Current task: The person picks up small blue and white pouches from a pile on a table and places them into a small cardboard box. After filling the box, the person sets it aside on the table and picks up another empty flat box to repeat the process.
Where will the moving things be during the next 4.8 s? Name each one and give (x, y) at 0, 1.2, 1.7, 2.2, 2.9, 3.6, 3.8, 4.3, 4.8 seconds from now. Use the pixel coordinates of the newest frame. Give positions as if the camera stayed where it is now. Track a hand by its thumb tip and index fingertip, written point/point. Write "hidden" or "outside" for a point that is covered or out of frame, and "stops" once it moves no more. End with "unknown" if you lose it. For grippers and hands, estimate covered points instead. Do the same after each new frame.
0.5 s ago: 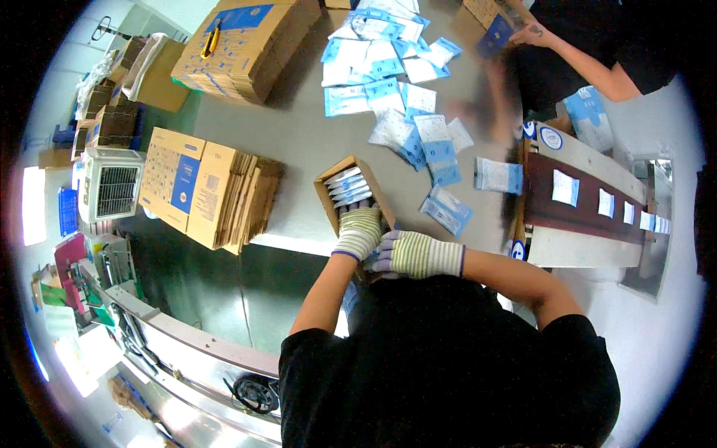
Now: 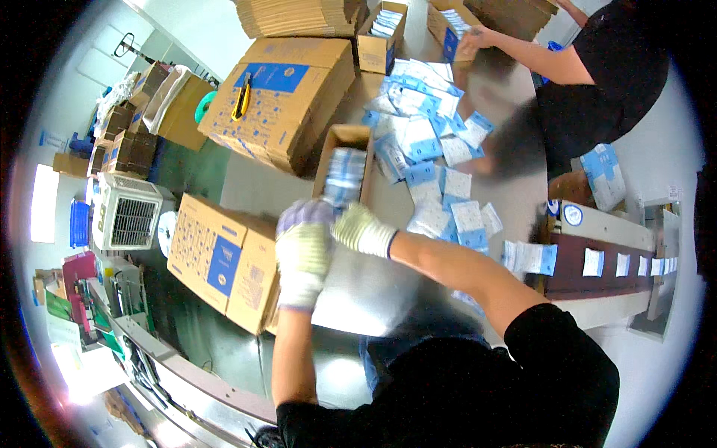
small open cardboard box filled with pouches: (343, 174) (415, 24) stops
small cardboard box with blue label: (222, 263) (347, 265) (397, 295) (422, 305) (384, 288) (390, 261) (388, 261) (447, 269) (427, 274)
bunch of blue and white pouches: (527, 258) (527, 258) (527, 258) (527, 258) (527, 258) (453, 294) (456, 269) (427, 311) (440, 318)
blue and white pouch: (467, 299) (452, 223) (478, 234) stops
left hand: (329, 231)/(325, 209) (304, 368)/(292, 354) (343, 313)/(340, 315) (427, 322)/(422, 301) (367, 338)/(367, 330) (409, 321)/(407, 314) (416, 318)/(416, 308) (445, 341)/(447, 329) (436, 289)/(421, 287)
right hand: (338, 230)/(341, 227) (436, 207)/(441, 200) (446, 294)/(448, 269) (449, 278)/(450, 254) (444, 294)/(435, 283) (462, 294)/(461, 280) (456, 296)/(461, 278) (435, 315)/(431, 293) (448, 306)/(439, 295)

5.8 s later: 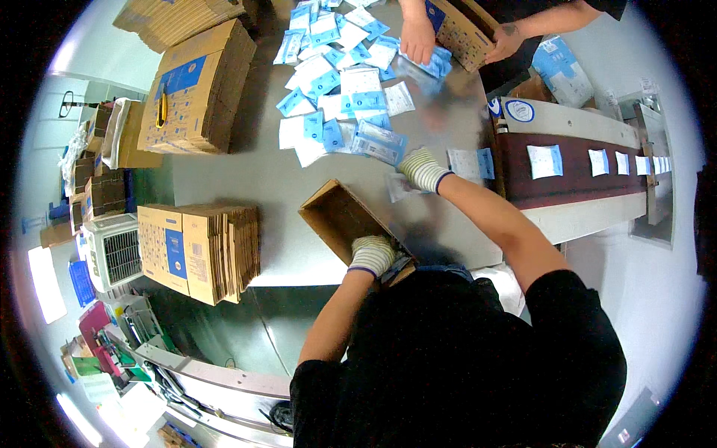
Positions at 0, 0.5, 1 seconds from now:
blue and white pouch: (379, 143) (364, 146) (488, 144)
right hand: (410, 182)/(410, 168) (371, 157)/(368, 155) (495, 162)/(491, 134)

